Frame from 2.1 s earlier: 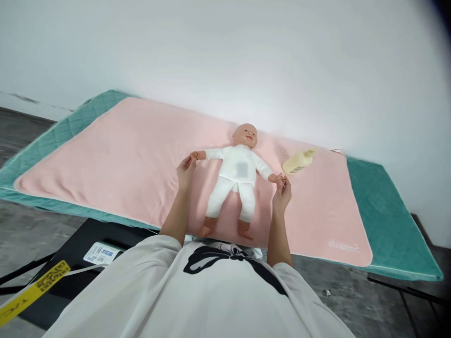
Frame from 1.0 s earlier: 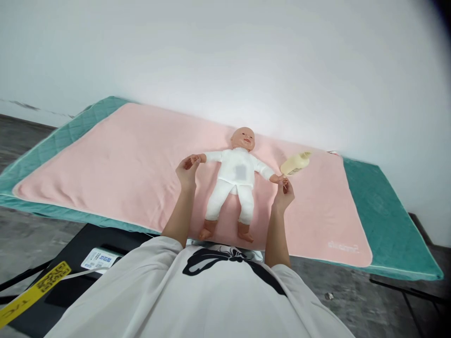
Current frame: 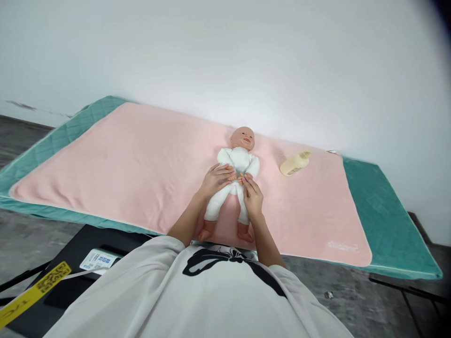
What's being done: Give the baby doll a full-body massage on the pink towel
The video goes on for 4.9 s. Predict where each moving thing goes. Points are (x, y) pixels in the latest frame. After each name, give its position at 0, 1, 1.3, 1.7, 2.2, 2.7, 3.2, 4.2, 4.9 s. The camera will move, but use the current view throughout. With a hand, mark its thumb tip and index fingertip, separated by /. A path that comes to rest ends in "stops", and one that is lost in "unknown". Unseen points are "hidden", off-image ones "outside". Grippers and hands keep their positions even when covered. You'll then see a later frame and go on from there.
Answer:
left hand: (232, 181)/(235, 173) (183, 162)/(188, 161) (181, 163)/(187, 161) (195, 159)/(195, 157) (233, 178)/(235, 170) (233, 180)/(237, 173) (215, 169)/(212, 161) (186, 164)/(188, 163) (228, 179)/(231, 173)
right hand: (247, 186)/(242, 177) (279, 187)/(284, 185) (279, 186)/(283, 184) (278, 181)/(284, 176) (247, 184)/(244, 176) (241, 185)/(239, 178) (270, 179)/(274, 172) (282, 185)/(285, 183) (249, 185)/(247, 177)

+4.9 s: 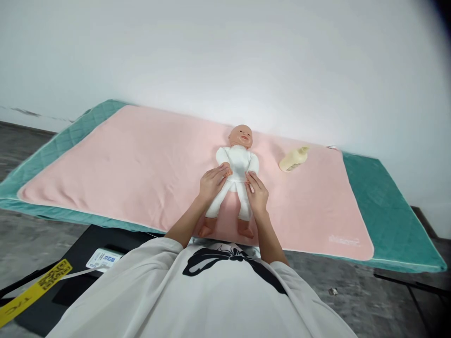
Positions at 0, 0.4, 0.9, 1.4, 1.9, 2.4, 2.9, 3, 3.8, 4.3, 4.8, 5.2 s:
left hand: (227, 177)/(230, 170) (233, 178)/(238, 174) (210, 162)/(207, 155) (187, 162)/(186, 161) (186, 162)/(183, 160) (221, 165)/(219, 157) (233, 177)/(238, 172) (233, 177)/(238, 172) (193, 164)/(187, 158) (190, 171)/(184, 165) (190, 170)/(186, 164) (190, 151)/(181, 149)
right hand: (248, 181)/(245, 173) (241, 182)/(238, 174) (264, 177)/(269, 168) (282, 182)/(283, 181) (283, 182)/(285, 181) (261, 177)/(264, 169) (242, 181)/(239, 175) (242, 182)/(239, 175) (282, 181)/(286, 178) (281, 185)/(286, 183) unknown

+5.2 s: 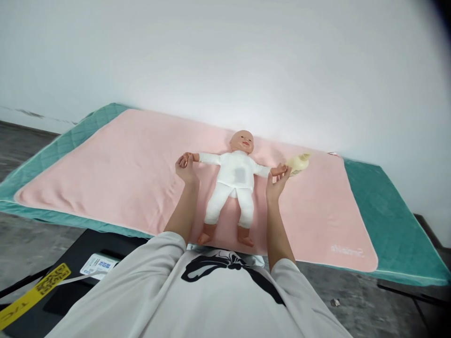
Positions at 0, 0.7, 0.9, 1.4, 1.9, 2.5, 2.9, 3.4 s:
left hand: (190, 156)/(182, 154) (220, 146)/(206, 130) (220, 146)/(211, 130) (221, 151)/(219, 138) (222, 151)/(221, 139) (212, 144)/(202, 139) (206, 172)/(197, 162) (206, 186)/(205, 179)
right hand: (272, 174)/(291, 167) (259, 156)/(275, 148) (258, 156)/(270, 146) (256, 158)/(264, 147) (256, 158)/(260, 150) (272, 163)/(282, 159) (265, 195)/(271, 188) (261, 200)/(263, 192)

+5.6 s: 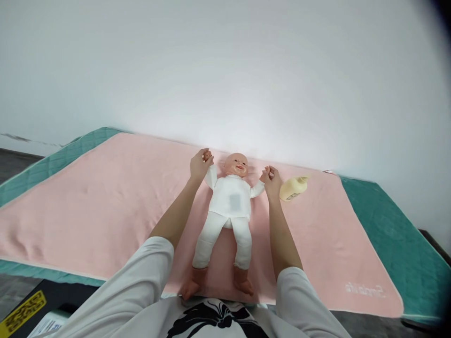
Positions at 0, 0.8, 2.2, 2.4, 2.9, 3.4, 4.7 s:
left hand: (211, 157)/(209, 149) (192, 213)/(190, 208) (214, 163)/(205, 150) (217, 169)/(211, 157) (218, 170)/(215, 162) (205, 158)/(199, 152) (196, 211)/(190, 198)
right hand: (265, 170)/(269, 166) (264, 223)/(270, 213) (260, 178)/(268, 167) (257, 178)/(263, 168) (254, 177)/(256, 171) unknown

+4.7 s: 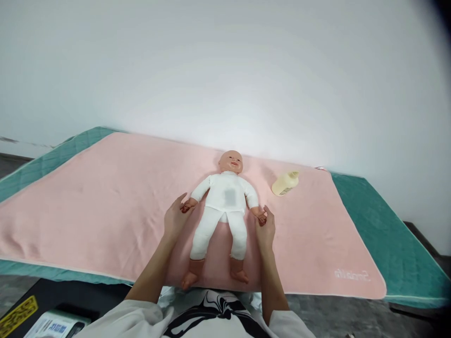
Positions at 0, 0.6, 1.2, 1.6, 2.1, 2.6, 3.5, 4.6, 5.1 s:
left hand: (193, 206)/(186, 194) (198, 164)/(188, 153) (215, 163)/(210, 149) (215, 165)/(209, 156) (202, 156)/(197, 148) (190, 183)/(182, 174) (190, 206)/(182, 197) (208, 164)/(196, 150) (212, 168)/(207, 160)
right hand: (258, 216)/(265, 206) (265, 178)/(271, 173) (251, 174)/(252, 167) (250, 175)/(253, 168) (260, 173)/(265, 166) (262, 200)/(270, 189) (257, 219)/(264, 208) (252, 175)/(263, 164) (251, 177)/(255, 171)

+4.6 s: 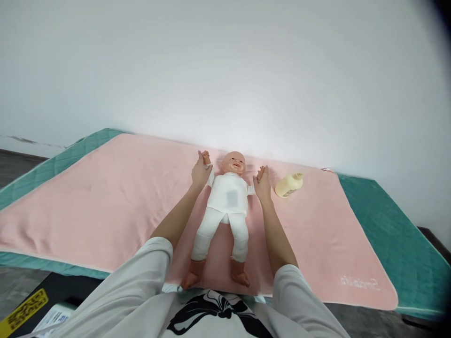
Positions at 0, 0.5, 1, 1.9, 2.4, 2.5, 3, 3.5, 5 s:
left hand: (211, 165)/(199, 151) (215, 168)/(210, 161) (199, 164)/(192, 158) (192, 206)/(187, 195) (189, 208)/(185, 196) (187, 207)/(183, 196) (185, 208)/(182, 197) (201, 242)/(192, 226) (204, 238)/(196, 224)
right hand: (255, 176)/(266, 165) (254, 178)/(258, 172) unknown

